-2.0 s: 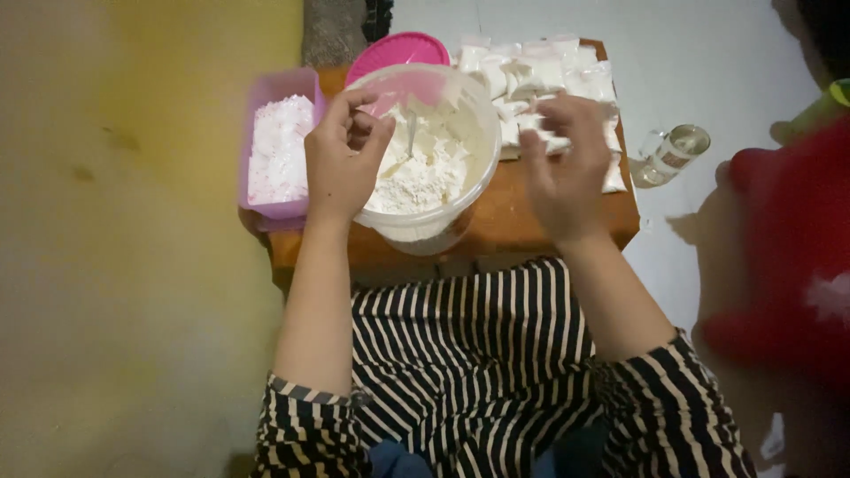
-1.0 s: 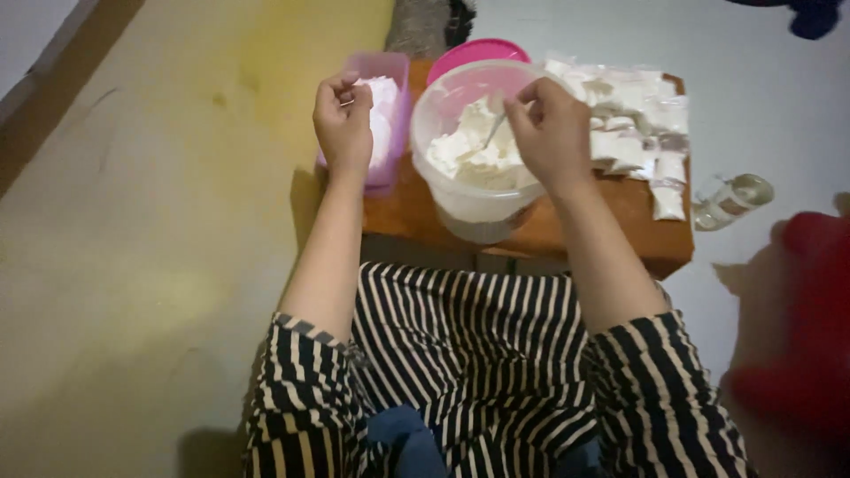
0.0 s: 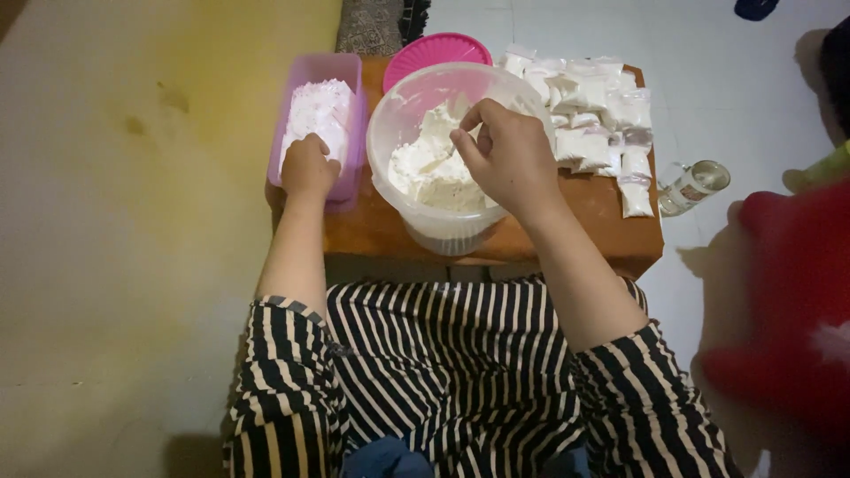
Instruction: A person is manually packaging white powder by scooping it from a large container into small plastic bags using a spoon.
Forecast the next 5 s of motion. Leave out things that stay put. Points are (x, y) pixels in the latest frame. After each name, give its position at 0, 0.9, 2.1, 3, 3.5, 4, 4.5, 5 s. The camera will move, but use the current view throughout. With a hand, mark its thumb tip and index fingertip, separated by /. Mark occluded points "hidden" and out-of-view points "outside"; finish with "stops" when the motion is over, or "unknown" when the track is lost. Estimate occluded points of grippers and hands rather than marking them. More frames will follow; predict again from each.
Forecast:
small clear plastic bag: hidden hidden (443, 126) (472, 133) (462, 126) (463, 122) (456, 134) (468, 123)
left hand: (329, 164)/(324, 157) (320, 163)/(313, 149) (424, 110)/(418, 99) (462, 123)/(455, 111) (452, 115)/(450, 116) (452, 120)/(451, 126) (453, 115)/(455, 125) (459, 122)/(456, 120)
right hand: (462, 135)/(466, 132) (465, 138)/(470, 134) (462, 132)/(468, 106) (495, 108)/(481, 94) (483, 111)/(485, 86) (478, 120)/(483, 90) (465, 136)/(464, 129) (492, 110)/(490, 120)

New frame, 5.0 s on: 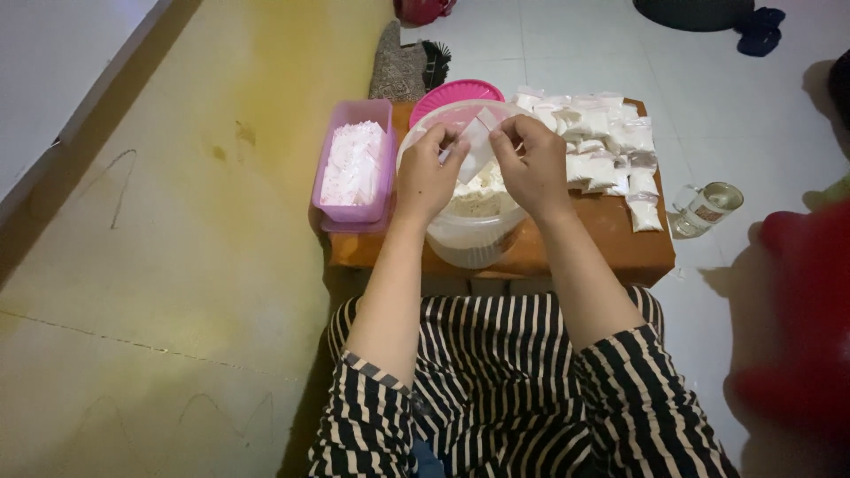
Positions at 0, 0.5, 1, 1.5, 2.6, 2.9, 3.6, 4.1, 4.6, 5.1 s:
left hand: (467, 144)/(464, 142) (462, 138)/(459, 131) (472, 141)/(452, 111) (489, 167)/(470, 133) (488, 161)/(467, 148) (487, 159)/(467, 151) (489, 164)/(468, 146) (483, 164)/(467, 151) (485, 164)/(467, 145) (485, 166)/(465, 135)
right hand: (496, 133)/(495, 141) (500, 131)/(497, 142) (505, 125)/(497, 137) (482, 135)/(480, 170) (478, 146)/(476, 160) (476, 151)/(474, 160) (471, 147)/(480, 165) (471, 152)/(481, 166) stops

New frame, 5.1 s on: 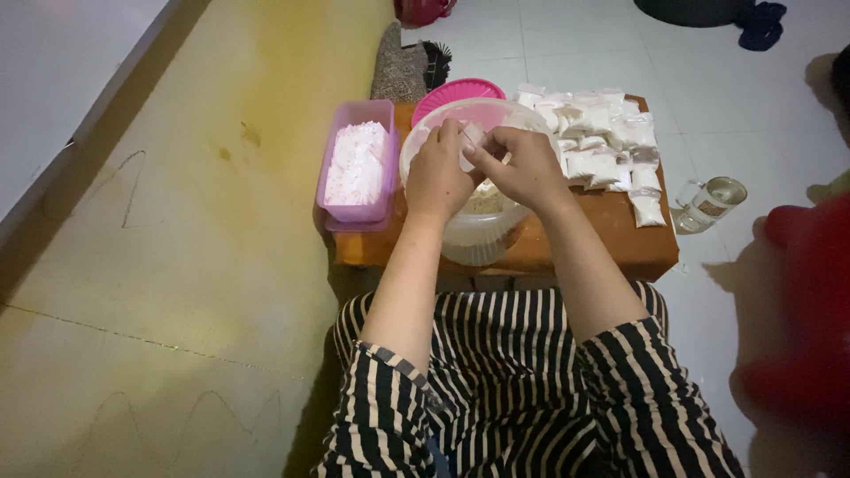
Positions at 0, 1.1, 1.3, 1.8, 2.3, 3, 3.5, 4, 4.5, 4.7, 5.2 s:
small clear plastic bag: (470, 143) (471, 141) (470, 140) (470, 144) (471, 145) (473, 144) (458, 135) stops
left hand: (483, 164)/(463, 134) (479, 160)/(466, 146) (477, 159)/(466, 148) (482, 162)/(468, 150) (482, 158)/(466, 150) (485, 158)/(467, 139) (478, 131)/(453, 129) stops
right hand: (473, 152)/(481, 160) (467, 157)/(476, 161) (466, 156)/(476, 157) (467, 154)/(479, 158) (471, 151)/(483, 152) (483, 129)/(488, 135) (491, 159)/(500, 141) (485, 164)/(488, 134) (473, 164)/(477, 161) (475, 163)/(476, 166) (480, 168)/(478, 169)

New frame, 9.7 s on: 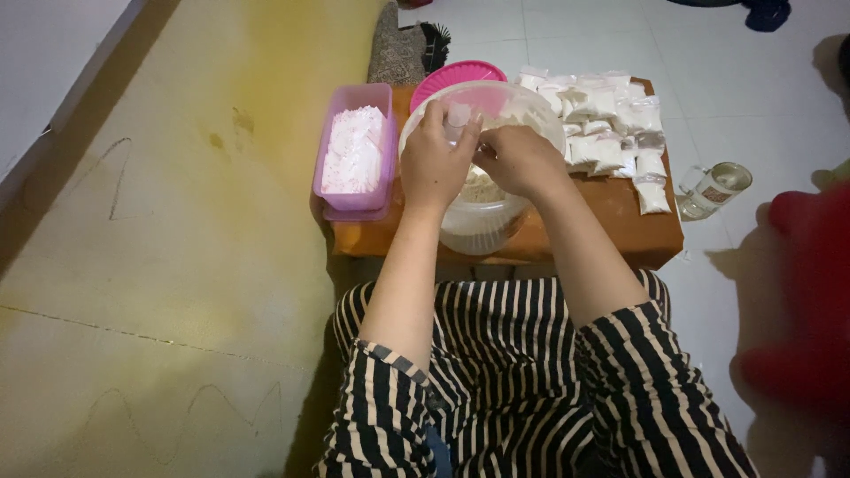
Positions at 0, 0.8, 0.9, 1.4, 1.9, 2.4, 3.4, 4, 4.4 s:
metal spoon: (485, 149) (485, 135) (483, 128) (487, 113) (475, 105) (478, 116) (482, 137) (487, 135) (491, 134)
right hand: (481, 158)/(480, 150) (491, 115)/(496, 124) (490, 108)/(494, 113) (507, 73)/(502, 84) (478, 101)/(479, 98) (481, 92)/(489, 100) (485, 95)/(490, 102) (479, 97)/(481, 103) (508, 87)/(506, 92)

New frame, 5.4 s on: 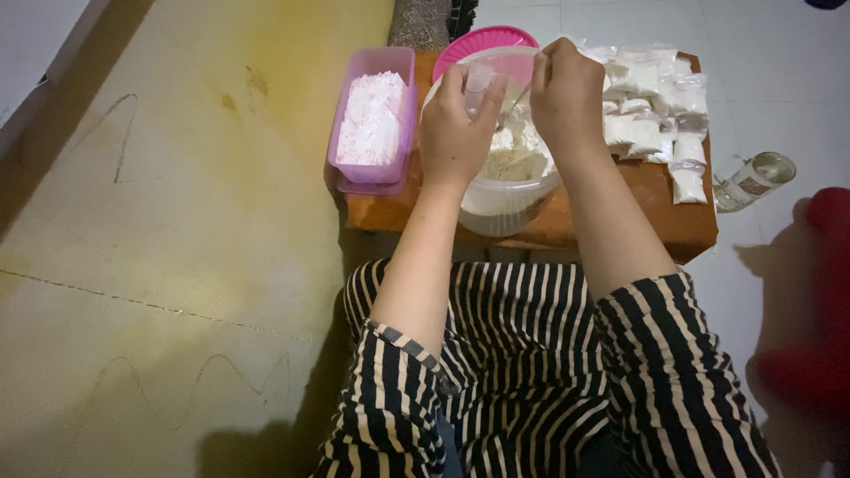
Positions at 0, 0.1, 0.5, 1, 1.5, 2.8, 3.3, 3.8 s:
metal spoon: (519, 98) (519, 97) (524, 92) (524, 90) (544, 81) (540, 90) (525, 93) (527, 91)
small clear plastic bag: (478, 88) (480, 87) (486, 93) (490, 93) (499, 106) (497, 118) (495, 109) (496, 106)
left hand: (501, 80)/(483, 82) (502, 81)/(482, 75) (509, 90)/(482, 74) (511, 94)/(486, 75) (518, 108)/(493, 93) (518, 124)/(496, 110) (525, 111)/(496, 108) (529, 107)/(493, 113)
right hand: (544, 57)/(540, 64) (544, 54)/(540, 61) (542, 56)/(540, 65) (544, 54)/(540, 65) (587, 37)/(578, 44) (578, 59)/(572, 59) (549, 69)/(551, 70) (551, 71)/(552, 69)

